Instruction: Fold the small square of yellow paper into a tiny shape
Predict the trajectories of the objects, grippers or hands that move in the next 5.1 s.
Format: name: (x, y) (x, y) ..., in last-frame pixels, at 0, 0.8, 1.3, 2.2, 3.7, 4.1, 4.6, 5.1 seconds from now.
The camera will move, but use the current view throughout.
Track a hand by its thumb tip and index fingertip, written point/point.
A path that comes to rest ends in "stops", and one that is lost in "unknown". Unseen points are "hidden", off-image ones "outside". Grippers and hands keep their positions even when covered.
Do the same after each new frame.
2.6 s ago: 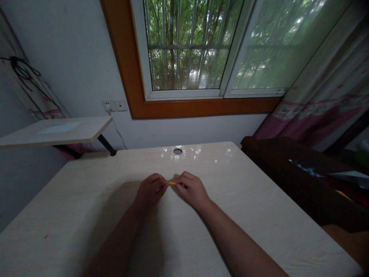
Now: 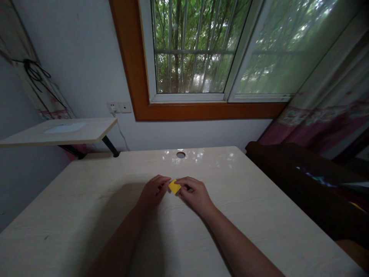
left hand: (168, 184)/(173, 181) (168, 186)/(173, 182) (169, 187)/(172, 179) (169, 186)/(171, 180) (173, 190)/(175, 190) (172, 187)/(172, 187) (170, 185)/(169, 183) (170, 187)/(172, 186)
right hand: (183, 189)/(176, 184) (182, 190)/(174, 185) (184, 189)/(173, 183) (179, 184)/(179, 181) (179, 185)/(177, 182) (175, 190)/(175, 186) (176, 188)/(174, 189) (177, 188)/(176, 187)

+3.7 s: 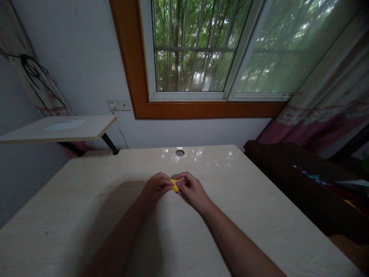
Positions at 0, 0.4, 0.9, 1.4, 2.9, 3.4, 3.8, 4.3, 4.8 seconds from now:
left hand: (172, 187)/(174, 187) (171, 184)/(171, 184) (169, 182)/(168, 180) (169, 184)/(171, 183) stops
right hand: (178, 183)/(176, 179) (174, 187)/(174, 183) (175, 185)/(173, 186) (176, 185)/(175, 184) (175, 185)/(175, 181) (176, 185)/(174, 185) (175, 185)/(174, 181) stops

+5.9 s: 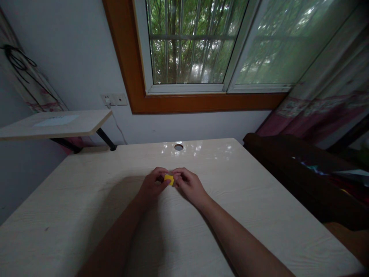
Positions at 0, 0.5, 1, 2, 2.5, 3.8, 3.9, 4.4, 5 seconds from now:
right hand: (176, 177)/(172, 174) (174, 178)/(172, 172) (176, 177)/(174, 172) (174, 178)/(173, 171) (174, 178)/(173, 170) (174, 177)/(174, 169) (175, 177)/(174, 169) (174, 178)/(173, 170) (178, 173)/(177, 167)

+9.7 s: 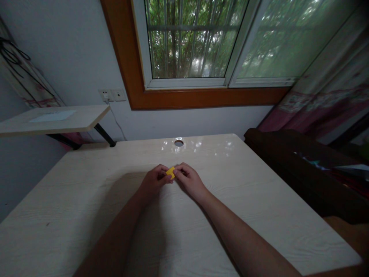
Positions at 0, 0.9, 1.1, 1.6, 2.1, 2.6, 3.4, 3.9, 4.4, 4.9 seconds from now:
left hand: (172, 176)/(170, 174) (169, 174)/(169, 176) (170, 176)/(169, 176) (170, 176)/(169, 177) (170, 175)/(169, 178) (169, 175)/(168, 178) (167, 171)/(167, 177) (171, 176)/(169, 178) (170, 175)/(169, 178) (167, 172)/(166, 176)

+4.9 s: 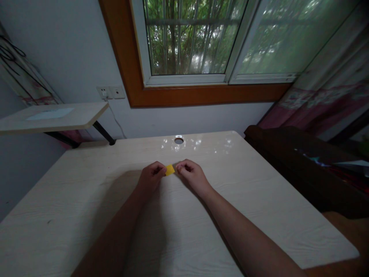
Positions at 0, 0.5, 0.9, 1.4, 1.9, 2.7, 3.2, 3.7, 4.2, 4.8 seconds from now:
left hand: (167, 169)/(166, 173) (169, 170)/(170, 174) (170, 171)/(174, 178) (169, 170)/(173, 178) (171, 173)/(172, 179) (166, 167)/(170, 171) (170, 170)/(168, 168) (169, 170)/(167, 169) (169, 173)/(170, 174) (168, 172)/(169, 173)
right hand: (179, 167)/(177, 169) (176, 168)/(174, 171) (178, 167)/(176, 171) (177, 168)/(176, 172) (177, 168)/(175, 172) (177, 167)/(176, 171) (175, 168)/(173, 171) (174, 170)/(175, 160) (174, 174)/(171, 172) (178, 170)/(174, 170)

